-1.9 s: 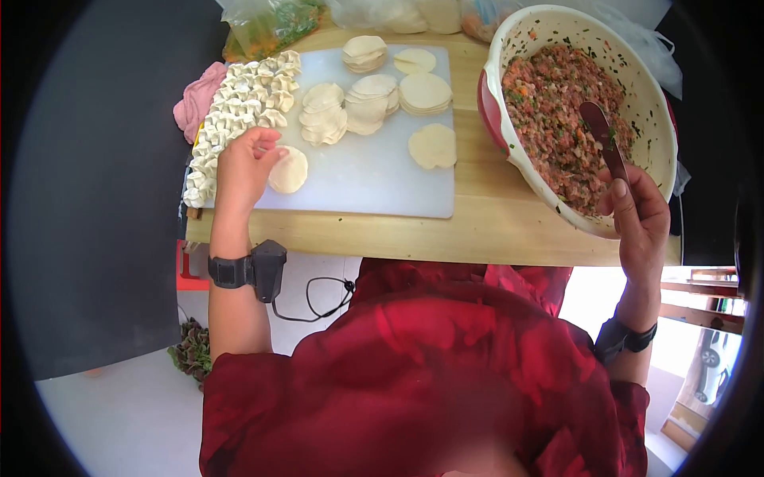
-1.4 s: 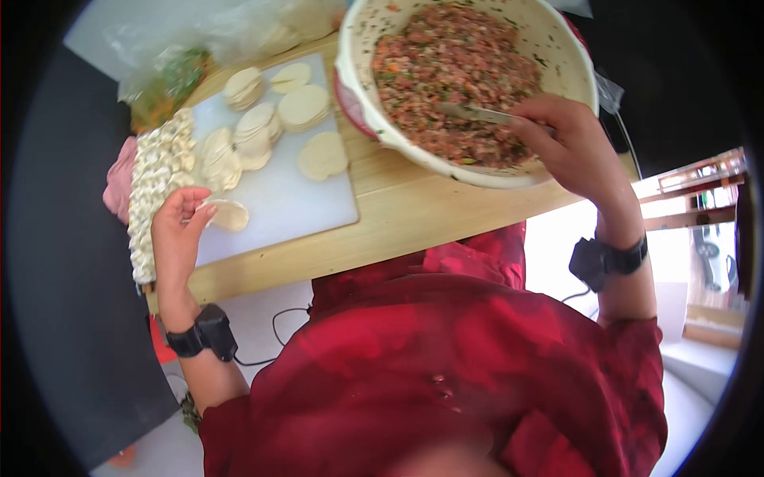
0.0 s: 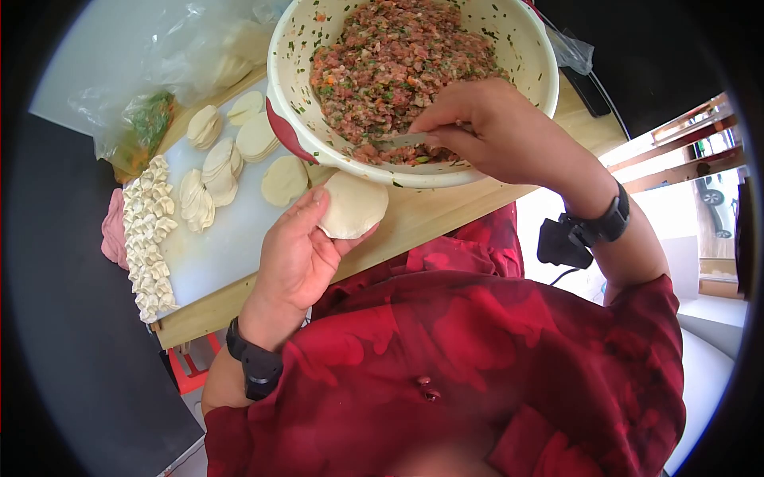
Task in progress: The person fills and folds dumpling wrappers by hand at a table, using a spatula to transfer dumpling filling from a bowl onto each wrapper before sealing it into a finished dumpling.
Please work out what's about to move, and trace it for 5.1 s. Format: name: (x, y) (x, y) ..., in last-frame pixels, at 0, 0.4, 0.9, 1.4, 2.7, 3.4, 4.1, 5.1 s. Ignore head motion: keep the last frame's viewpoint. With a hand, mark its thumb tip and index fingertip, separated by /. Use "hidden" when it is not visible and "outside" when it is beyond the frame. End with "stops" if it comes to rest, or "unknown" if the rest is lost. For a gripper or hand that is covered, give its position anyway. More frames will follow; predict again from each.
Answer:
metal filling spatula: (412, 140) (416, 145) (395, 166) (401, 189) (405, 86) (379, 132) (373, 117) (446, 78)
dumpling wrapper: (352, 205) (357, 201) (353, 198) (355, 219) (373, 170) (381, 165) (283, 200) (187, 237)
left hand: (319, 191)/(345, 176) (318, 184)/(345, 169) (309, 182)/(343, 163) (309, 206)/(342, 189) (372, 177)/(376, 124) (356, 174)/(359, 154) (280, 186)/(270, 182) (187, 238)/(182, 224)
right hand: (438, 136)/(424, 130) (444, 141)/(433, 133) (457, 178)/(432, 164) (461, 194)/(438, 179) (404, 142)/(418, 144) (395, 171)/(403, 151) (345, 168)/(329, 151) (455, 108)/(450, 111)

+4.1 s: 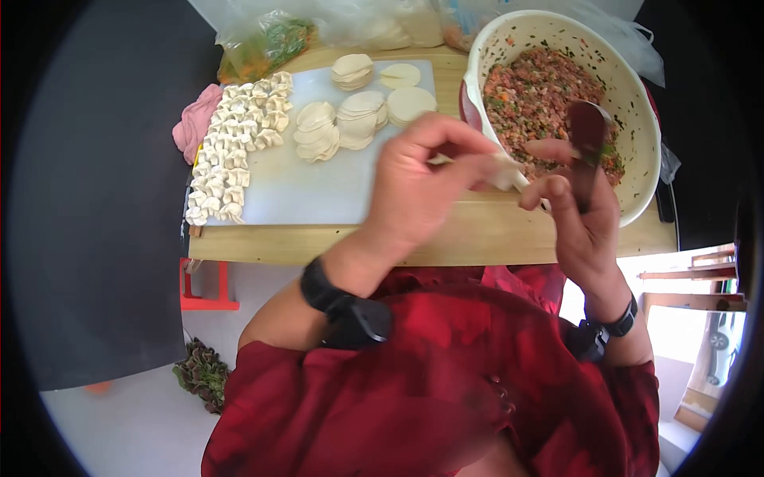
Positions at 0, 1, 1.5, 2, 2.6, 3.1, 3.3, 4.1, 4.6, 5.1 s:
metal filling spatula: (585, 155) (606, 149) (578, 178) (578, 190) (589, 199) (566, 222) (583, 202) (588, 166) (589, 165) (557, 157)
dumpling wrapper: (506, 173) (311, 155) (267, 156) stops
dumpling wrapper: (422, 155) (422, 155) (434, 149) (461, 200) (503, 223) (497, 222) (508, 215) (553, 197) (555, 190) (542, 177)
left hand: (492, 161)/(486, 153) (302, 159)/(306, 143) (434, 168)/(437, 166) (452, 168)/(464, 174) (497, 195)/(511, 199) (481, 195)/(502, 200) (497, 190)/(513, 188) (562, 198)/(563, 182) (541, 182)/(547, 169) (539, 187)/(536, 182)
right hand: (548, 176)/(540, 158) (604, 173)/(596, 172) (598, 190)/(595, 189) (590, 192)/(582, 189) (602, 205)/(593, 203) (593, 241)/(583, 229) (599, 233)/(599, 216) (571, 200)/(582, 201) (568, 201)/(575, 192) (559, 187)/(561, 184)

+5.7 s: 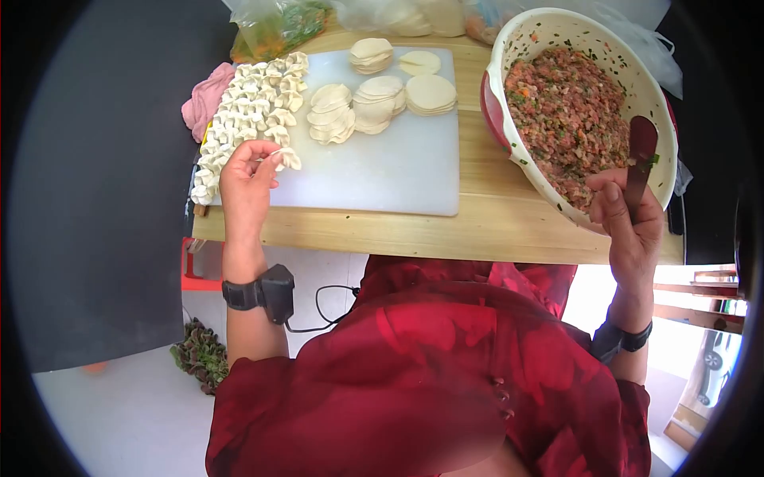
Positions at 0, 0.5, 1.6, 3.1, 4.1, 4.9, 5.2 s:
metal filling spatula: (639, 165) (619, 162) (614, 157) (640, 200) stops
stack of dumpling wrappers: (331, 113) (331, 113) (335, 107) (401, 147) (420, 162) (430, 158) (431, 159)
left hand: (278, 155)/(280, 149) (297, 125)/(291, 107) (332, 133)/(331, 116) (383, 122)/(386, 119) (405, 189)/(384, 144) (415, 188)/(410, 167) (410, 192)/(408, 177)
right hand: (610, 185)/(594, 181) (613, 191)/(606, 186) (622, 186)/(614, 185) (420, 205)/(402, 194) (427, 153)/(409, 140) (425, 158)/(416, 136) (426, 157)/(420, 136)

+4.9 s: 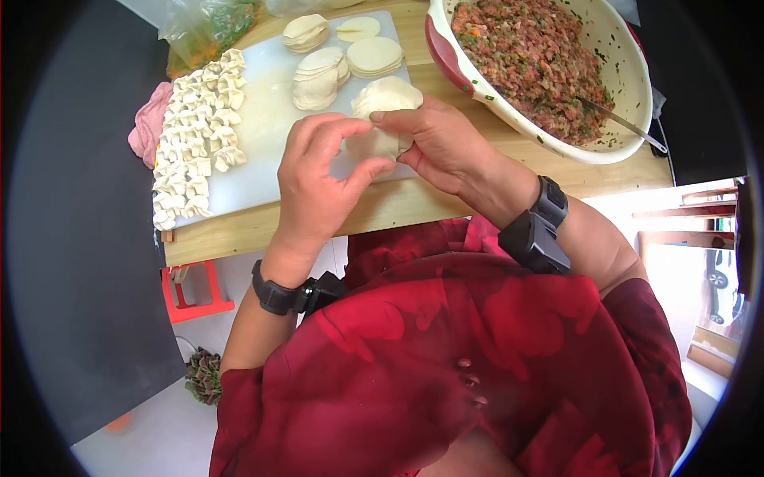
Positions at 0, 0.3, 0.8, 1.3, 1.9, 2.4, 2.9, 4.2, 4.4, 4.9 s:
stack of dumpling wrappers: (386, 117) (387, 119) (400, 120) (409, 118) (416, 118) (429, 120) (450, 128) (459, 136) (463, 138) (459, 166)
dumpling wrapper: hidden hidden (357, 166) (306, 138) stops
dumpling wrapper: hidden hidden hidden hidden hidden (408, 172) (388, 161) (401, 106) stops
dumpling wrapper: hidden hidden hidden hidden hidden hidden hidden (487, 200) (408, 174) (385, 130)
left hand: (374, 151)/(364, 129) (371, 158)/(364, 142) (333, 153)/(325, 147) (329, 126)/(318, 110) (383, 141)/(378, 133) (386, 157)/(377, 151) (385, 136)/(386, 125) (444, 208)/(446, 202) (390, 154)/(391, 135) (384, 76)/(390, 60)
right hand: (378, 118)/(365, 98) (381, 117)/(370, 98) (400, 103)/(389, 94) (412, 102)/(392, 98) (410, 108)/(396, 103) (421, 108)/(408, 104) (454, 108)/(442, 104) (456, 125)/(443, 111) (466, 123)/(456, 109) (473, 138)/(442, 142)

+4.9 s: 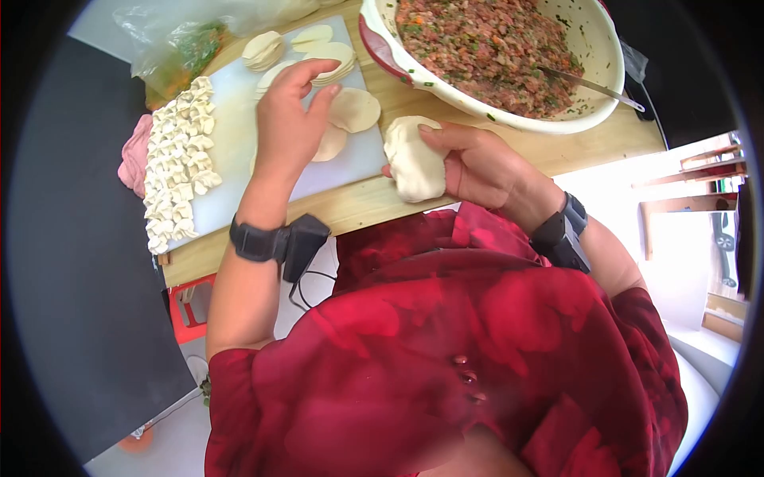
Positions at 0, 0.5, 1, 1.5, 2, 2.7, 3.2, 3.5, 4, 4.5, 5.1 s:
stack of dumpling wrappers: (414, 159) (400, 141) (397, 133) (399, 152) (386, 164) (380, 152) (356, 143) (349, 142) (346, 147) (353, 159) (334, 175)
dumpling wrapper: hidden hidden (373, 156) (273, 169) (238, 198) stops
left hand: (329, 82)/(332, 66) (388, 162)/(376, 133) (365, 169)/(354, 154) (250, 156)/(258, 148) (227, 175)/(216, 162) (364, 174)/(361, 152) (334, 143)/(347, 137) (345, 156)/(349, 135) (348, 170)/(344, 137) (358, 180)/(348, 142) (316, 183)/(322, 159)
right hand: (422, 128)/(395, 137) (412, 118)/(382, 120) (398, 129)/(381, 110) (398, 148)/(382, 134) (405, 132)/(374, 146) (397, 147)/(370, 145) (372, 174)/(371, 145) (370, 166)/(369, 150) (371, 171)/(371, 161) (372, 159)/(369, 157) (388, 130)/(390, 136)

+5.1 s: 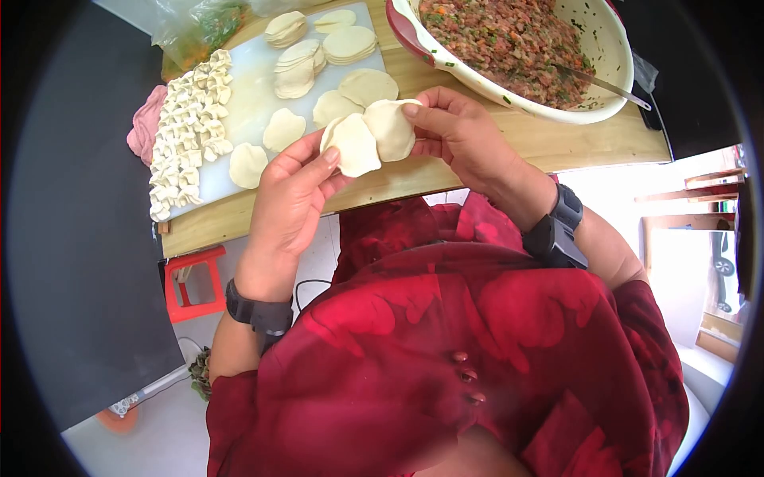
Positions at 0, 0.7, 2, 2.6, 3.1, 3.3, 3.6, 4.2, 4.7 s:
metal filling spatula: (602, 83) (602, 83) (602, 83) (602, 83) (578, 73) (576, 68) (560, 86) (524, 91) (547, 96)
stack of dumpling wrappers: (350, 144) (316, 164) hidden hidden hidden hidden hidden hidden hidden
dumpling wrapper: (392, 129) (382, 125) (379, 118) stops
dumpling wrapper: hidden hidden (249, 114) (260, 100) stops
dumpling wrapper: hidden hidden (403, 149) (422, 188) (452, 148) (461, 142) (489, 132) stops
left hand: (333, 149)/(339, 129) (286, 163)/(298, 152) (235, 98)/(238, 87) (379, 139)/(423, 105) (462, 130)/(474, 137) (456, 114)/(471, 123) (475, 105)/(491, 111) (468, 96)/(489, 105) (464, 94)/(488, 105)
right hand: (408, 104)/(408, 112) (398, 106)/(389, 95) (405, 131)/(402, 133) (424, 172)/(408, 168) (581, 69)/(585, 54) (607, 74)/(601, 71) (598, 98)/(586, 91) (564, 90)/(558, 88) (575, 91)/(569, 87)

